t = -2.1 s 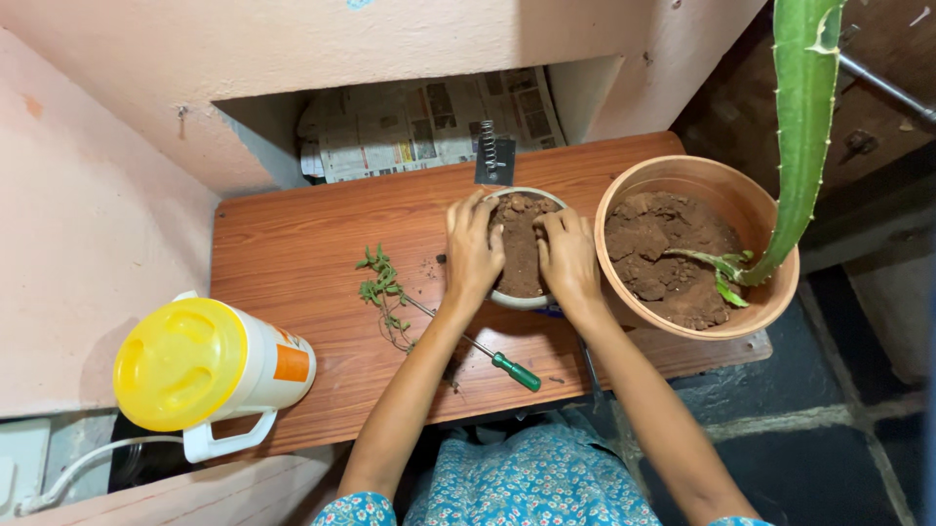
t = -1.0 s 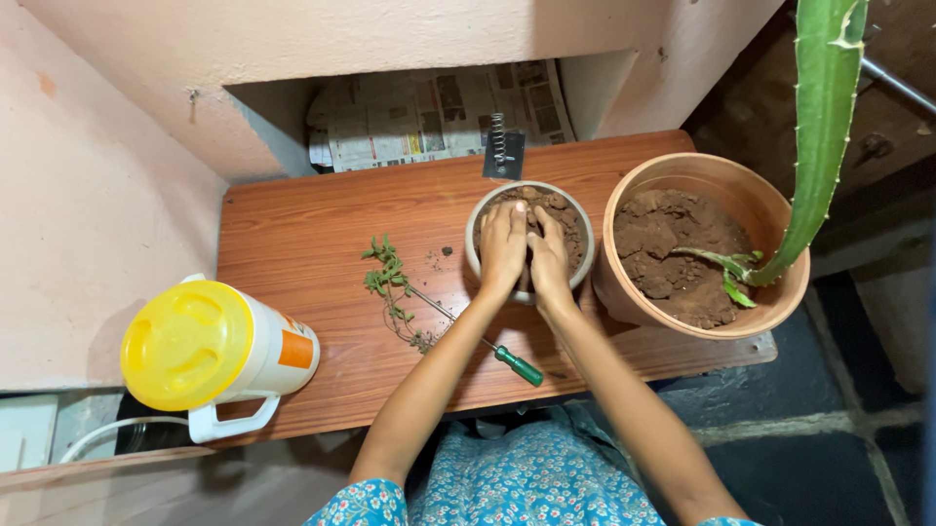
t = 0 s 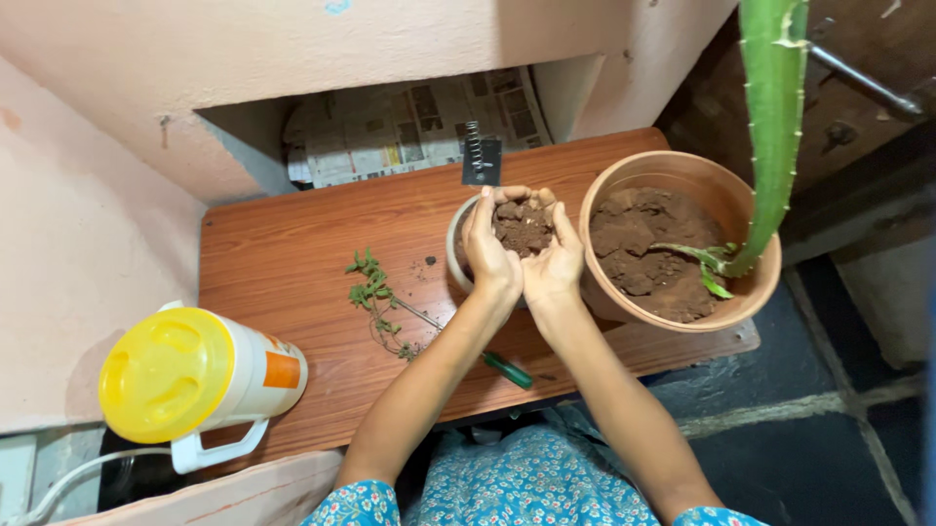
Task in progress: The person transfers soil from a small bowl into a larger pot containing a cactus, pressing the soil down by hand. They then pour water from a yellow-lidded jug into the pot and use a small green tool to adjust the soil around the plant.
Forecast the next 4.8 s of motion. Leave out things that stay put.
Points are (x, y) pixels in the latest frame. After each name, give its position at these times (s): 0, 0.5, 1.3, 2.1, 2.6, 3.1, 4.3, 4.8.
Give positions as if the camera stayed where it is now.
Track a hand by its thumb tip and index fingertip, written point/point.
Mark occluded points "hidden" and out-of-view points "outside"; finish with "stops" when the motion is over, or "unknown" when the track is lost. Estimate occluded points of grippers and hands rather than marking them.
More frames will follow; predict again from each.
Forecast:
brown soil: (522, 226) (660, 209) (519, 243) (519, 243) (512, 239) (518, 235) (601, 186) (645, 230)
left hand: (484, 191)/(511, 197) (645, 160)/(675, 169) (524, 143)/(555, 161) (483, 221)/(499, 197) (485, 220)/(500, 200) (511, 210)/(516, 205) (554, 138)/(596, 144) (647, 152)/(665, 161)
right hand: (564, 206)/(546, 198) (699, 196)/(687, 180) (576, 208)/(580, 168) (544, 235)/(532, 197) (546, 239)/(528, 203) (529, 212)/(521, 200) (638, 160)/(626, 146) (670, 192)/(664, 175)

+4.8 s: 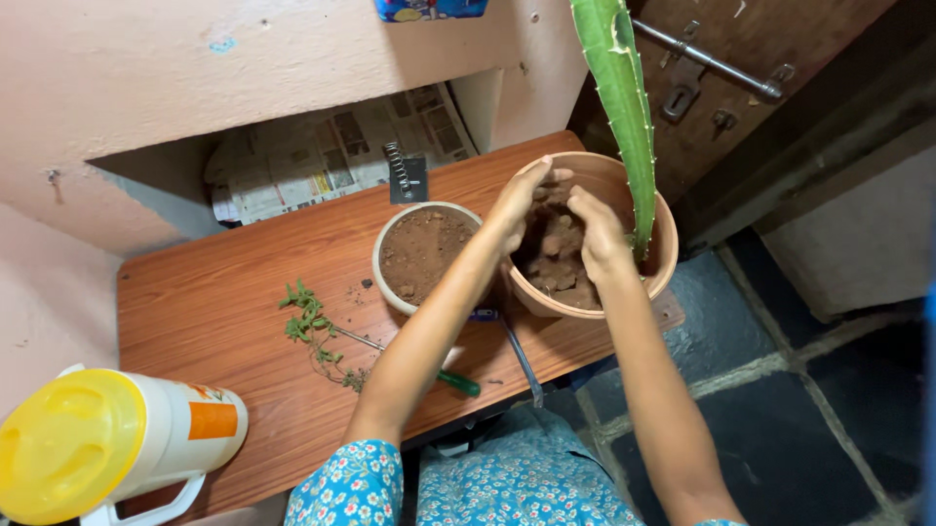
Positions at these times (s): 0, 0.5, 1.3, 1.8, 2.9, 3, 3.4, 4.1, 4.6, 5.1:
brown soil: (554, 234) (441, 269) (439, 247) (434, 248) (420, 252) (420, 252) (420, 252) (420, 252) (427, 266) (431, 254)
left hand: (544, 161)/(563, 167) (423, 193)/(443, 208) (411, 223)/(437, 221) (390, 236)/(419, 221) (514, 150)/(538, 173) (506, 148)/(536, 170) (469, 150)/(521, 168) (410, 229)/(412, 230) (426, 232)/(425, 225) (418, 230)/(433, 226)
right hand: (572, 196)/(567, 180) (461, 242)/(453, 205) (454, 227)/(444, 220) (463, 219)/(449, 217) (543, 246)/(542, 209) (537, 267)/(523, 229) (560, 257)/(545, 243) (433, 294)/(456, 263) (431, 248)/(433, 224) (437, 248)/(436, 236)

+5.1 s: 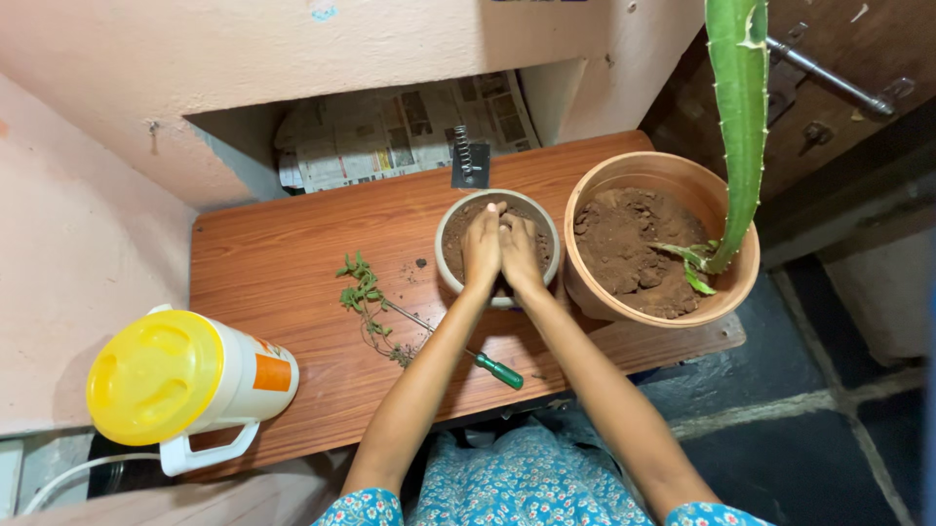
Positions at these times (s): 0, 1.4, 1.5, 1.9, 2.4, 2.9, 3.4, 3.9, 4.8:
brown soil: (500, 234) (647, 196) (667, 197) (644, 236) (494, 241) stops
left hand: (490, 208)/(503, 206) (608, 148)/(644, 152) (635, 149)/(668, 157) (670, 151)/(660, 163) (501, 176)/(511, 177) (463, 198)/(473, 195) (462, 198)/(472, 197) (463, 199)/(471, 198) (448, 200)/(471, 201)
right hand: (504, 229)/(503, 216) (671, 182)/(661, 166) (687, 189)/(675, 171) (649, 199)/(661, 177) (507, 234)/(514, 200) (489, 284)/(520, 245) (492, 251)/(502, 207) (484, 265)/(492, 205) (465, 260)/(463, 230)

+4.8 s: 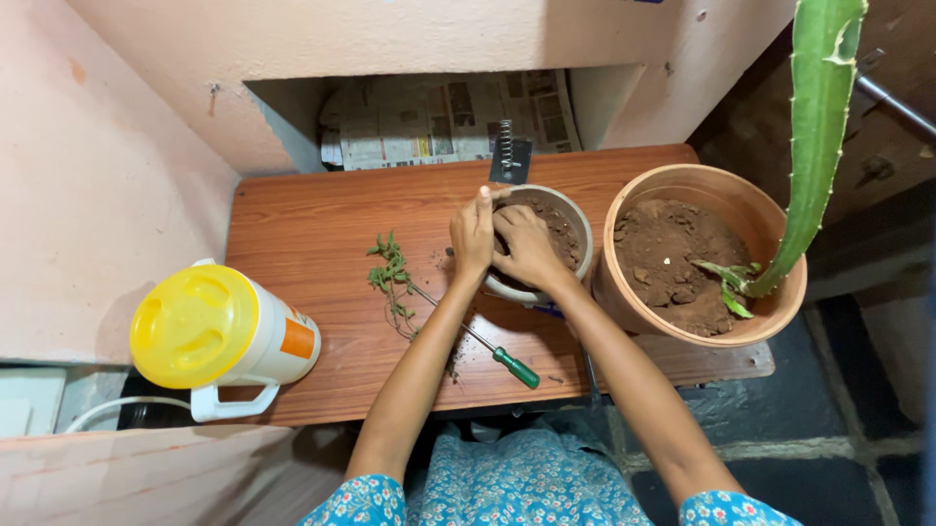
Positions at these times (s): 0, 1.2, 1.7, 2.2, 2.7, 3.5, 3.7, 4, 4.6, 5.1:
brown soil: (544, 234) (530, 226) (522, 227) (544, 198) (692, 210) (524, 235) stops
left hand: (482, 189)/(505, 193) (506, 198)/(527, 195) (481, 205)/(513, 193) (500, 163)/(539, 154) (669, 156)/(713, 165) (664, 137)/(691, 156) (667, 141)/(693, 154) (661, 141)/(689, 153) (652, 140)/(693, 146) (485, 164)/(522, 168)
right hand: (491, 252)/(492, 222) (534, 213)/(524, 200) (551, 211)/(531, 197) (583, 184)/(565, 164) (733, 203)/(720, 176) (671, 307)/(663, 270) (656, 296)/(647, 254) (655, 289)/(656, 240) (645, 269)/(653, 230) (540, 228)/(533, 203)

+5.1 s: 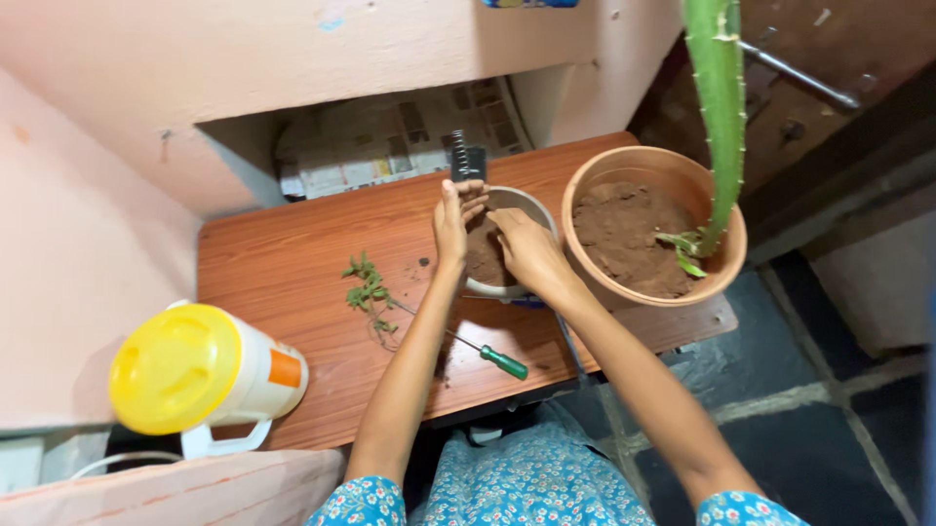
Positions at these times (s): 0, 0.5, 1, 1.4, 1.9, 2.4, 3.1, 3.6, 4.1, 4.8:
brown soil: (487, 251) (487, 251) (487, 251) (487, 251) (487, 251) (503, 248) (495, 237) (491, 224) (495, 206) (648, 211)
left hand: (443, 184)/(478, 183) (448, 193)/(478, 194) (453, 194)/(480, 196) (455, 195)/(480, 198) (455, 198)/(478, 198) (474, 200)/(491, 216) (478, 196)/(490, 215) (470, 197)/(489, 198) (464, 184)/(487, 180) (628, 161)/(656, 179)
right hand: (503, 236)/(493, 214) (472, 241)/(477, 218) (474, 240)/(482, 216) (475, 235)/(482, 215) (473, 236)/(485, 229) (512, 231)/(516, 213) (503, 221)/(503, 207) (521, 216)/(513, 203) (530, 200)/(524, 185) (674, 193)/(667, 186)

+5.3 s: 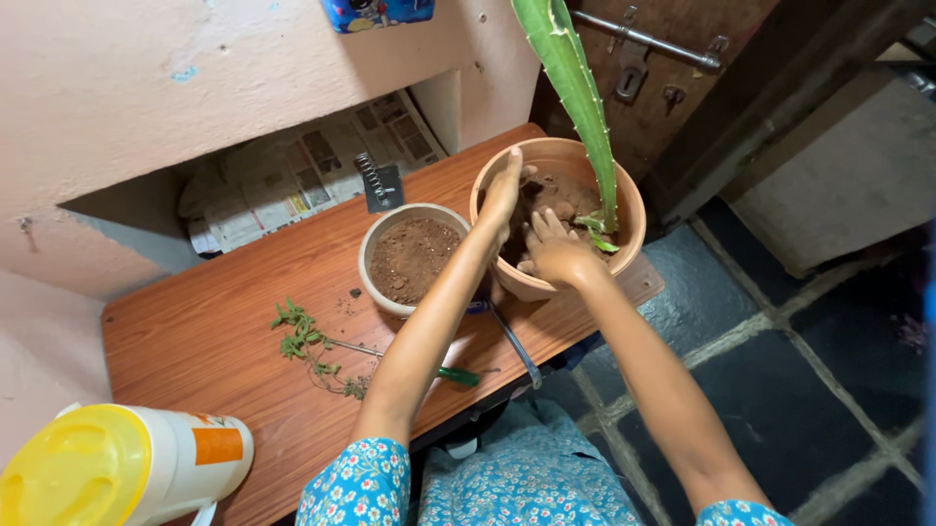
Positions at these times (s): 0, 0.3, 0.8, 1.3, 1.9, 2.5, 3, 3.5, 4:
brown soil: (414, 256) (414, 256) (414, 256) (414, 256) (414, 256) (414, 256) (405, 273) (431, 230) (405, 271)
left hand: (513, 151)/(535, 172) (566, 183)/(547, 204) (577, 186)/(545, 217) (414, 165)/(458, 167) (344, 238)/(379, 233) (350, 237)/(379, 233) (362, 237)/(389, 237) (399, 212)/(420, 192) (456, 175)/(485, 172)
right hand: (522, 269)/(530, 228) (545, 271)/(547, 259) (550, 265)/(552, 256) (465, 243)/(455, 227) (424, 316)/(439, 287) (405, 290)/(387, 256) (403, 264)/(399, 249) (428, 218)/(426, 196) (528, 226)/(523, 202)

